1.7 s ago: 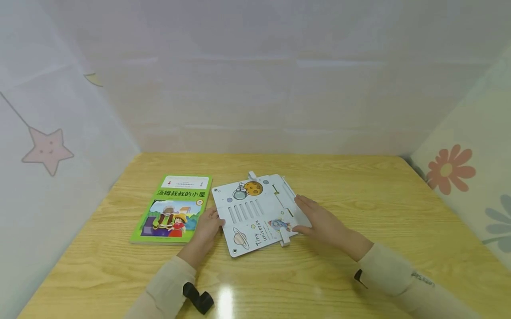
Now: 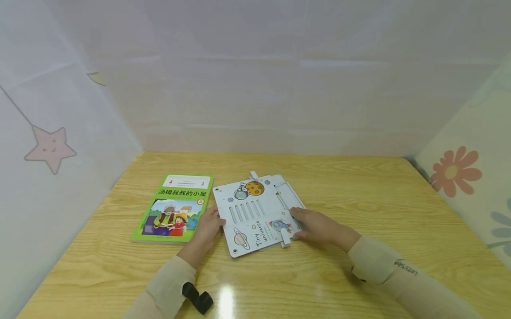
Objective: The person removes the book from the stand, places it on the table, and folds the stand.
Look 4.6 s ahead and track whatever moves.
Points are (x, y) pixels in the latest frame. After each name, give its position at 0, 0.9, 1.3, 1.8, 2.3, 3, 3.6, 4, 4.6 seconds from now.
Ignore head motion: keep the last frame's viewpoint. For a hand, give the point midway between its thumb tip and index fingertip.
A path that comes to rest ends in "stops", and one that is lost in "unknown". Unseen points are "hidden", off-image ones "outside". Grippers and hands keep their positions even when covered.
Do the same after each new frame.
left hand: (228, 214) (229, 211) (231, 208) (231, 205) stops
right hand: (297, 224) (297, 226) (297, 228) (295, 230) (295, 232) (295, 232) (295, 233) (294, 234) (277, 240)

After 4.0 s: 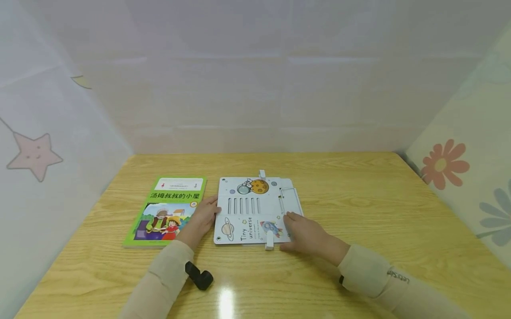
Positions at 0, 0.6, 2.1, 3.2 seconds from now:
right hand: (287, 233) (271, 240) (269, 236) unknown

